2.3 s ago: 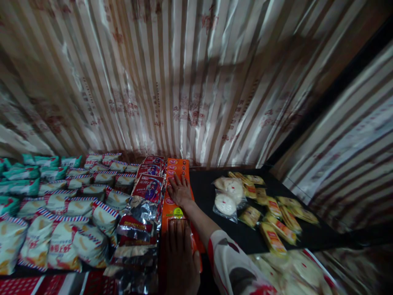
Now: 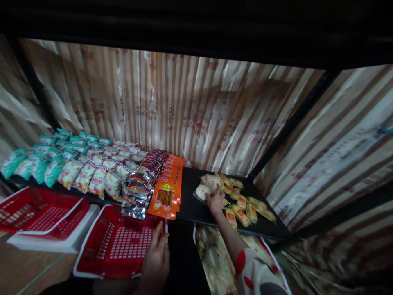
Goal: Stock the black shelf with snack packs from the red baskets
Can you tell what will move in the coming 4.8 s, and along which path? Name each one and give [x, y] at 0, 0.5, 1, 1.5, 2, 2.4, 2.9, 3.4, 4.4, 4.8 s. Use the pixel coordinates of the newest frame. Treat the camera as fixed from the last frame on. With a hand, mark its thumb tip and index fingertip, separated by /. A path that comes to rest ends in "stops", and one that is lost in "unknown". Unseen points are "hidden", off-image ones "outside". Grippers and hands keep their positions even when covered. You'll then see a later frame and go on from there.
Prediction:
round white rice cracker pack: [203, 193] [204, 190] [166, 211] [150, 208] [162, 219] [179, 219] [185, 224] [195, 209] [204, 198] [204, 198]
left hand: [163, 244]/[168, 233] [179, 247]/[185, 241] [153, 209]/[161, 210] [141, 213]/[143, 204] [152, 228]/[153, 219] [165, 227]/[162, 222] [164, 240]/[164, 235] [165, 231]/[169, 228] [168, 207]/[167, 196] [167, 207]/[167, 195]
right hand: [208, 194]/[216, 186] [210, 191]/[214, 185] [172, 224]/[164, 219] [154, 232]/[147, 220] [160, 228]/[163, 222] [179, 222]/[182, 216] [189, 226]/[190, 224] [199, 211]/[199, 211] [185, 188]/[185, 186] [183, 188]/[184, 186]

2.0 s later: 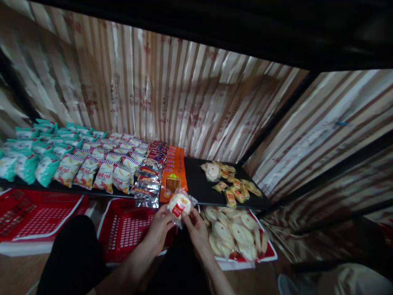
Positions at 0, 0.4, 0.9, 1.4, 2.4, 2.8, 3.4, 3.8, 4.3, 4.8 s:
round white rice cracker pack: [180, 206] [193, 203] [197, 207] [203, 193] [207, 184] stops
left hand: [177, 214]/[175, 206] [184, 212]/[179, 208] [184, 223]/[182, 219] [184, 215]/[186, 212] [178, 195]/[175, 185] stops
right hand: [184, 213]/[183, 208] [198, 206]/[197, 201] [205, 208]/[203, 206] [209, 195]/[207, 195] [193, 176]/[190, 175] [191, 176]/[189, 175] [193, 180]/[190, 178] [193, 181]/[188, 180] [191, 182]/[186, 180] [188, 183]/[184, 180]

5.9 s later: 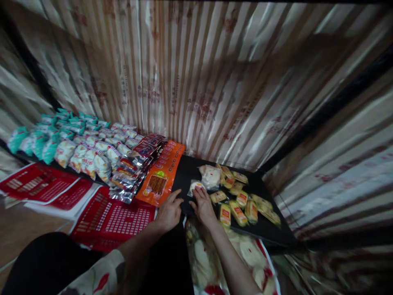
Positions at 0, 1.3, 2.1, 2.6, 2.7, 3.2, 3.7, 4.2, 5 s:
round white rice cracker pack: [196, 189] [191, 191] [184, 205] [187, 198] [187, 195] [188, 186] [185, 177] [185, 168] [189, 157]
left hand: [175, 207]/[183, 201] [172, 233]/[182, 231] [179, 210]/[175, 193] [182, 202]/[182, 200] [182, 200]/[182, 199] [181, 191]/[179, 181] [187, 182]/[185, 176] [185, 169]/[186, 166] [184, 153]/[185, 147]
right hand: [193, 201]/[191, 191] [192, 199]/[190, 193] [188, 196]/[186, 198] [195, 199]/[196, 192] [194, 199]/[195, 195] [194, 185]/[193, 185] [191, 176]/[187, 177] [192, 171]/[196, 166] [193, 159]/[191, 160]

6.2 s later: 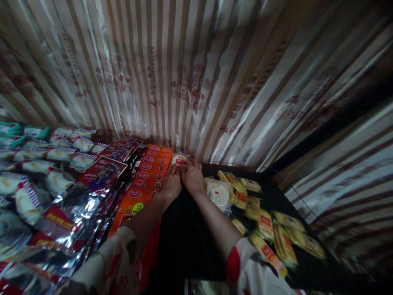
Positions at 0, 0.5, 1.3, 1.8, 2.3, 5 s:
round white rice cracker pack: [219, 195] [221, 204] [253, 230] outside hidden outside
left hand: [176, 178]/[181, 169] [202, 205]/[208, 200] [230, 269]/[230, 251] outside unknown
right hand: [184, 166]/[183, 164] [206, 202]/[206, 188] [277, 235]/[270, 212] outside unknown

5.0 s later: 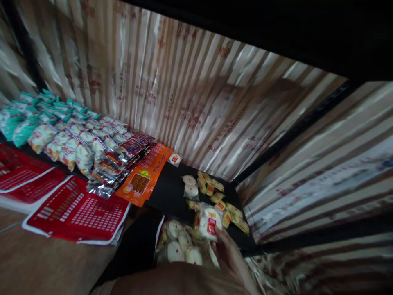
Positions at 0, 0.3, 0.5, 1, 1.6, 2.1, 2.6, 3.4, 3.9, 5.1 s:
round white rice cracker pack: [210, 223] [201, 207] [197, 205] [204, 197] [185, 166] [176, 158] stops
round white rice cracker pack: [189, 180] [189, 180] [189, 180] hidden hidden hidden hidden [193, 184] [189, 177] [175, 162]
right hand: [212, 229]/[215, 228] [203, 209]/[205, 209] [199, 204]/[199, 205] [199, 199]/[200, 197] [185, 172]/[185, 170] [178, 165]/[178, 164] [178, 164]/[181, 161] [196, 184]/[191, 180] [194, 178]/[193, 173] [177, 165]/[178, 165]

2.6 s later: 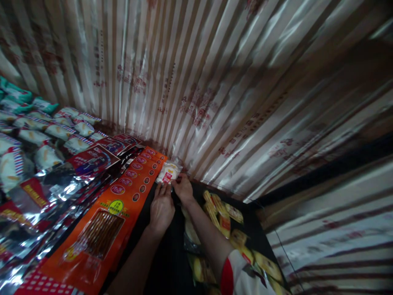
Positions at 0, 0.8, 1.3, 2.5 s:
round white rice cracker pack: hidden [197, 222] [190, 215] [167, 180]
left hand: [167, 197]/[170, 186] [195, 226]/[200, 216] [189, 210]/[187, 213] [167, 194]/[167, 183]
right hand: [173, 180]/[177, 175] [203, 224]/[194, 214] [201, 221]/[198, 207] [171, 187]/[172, 185]

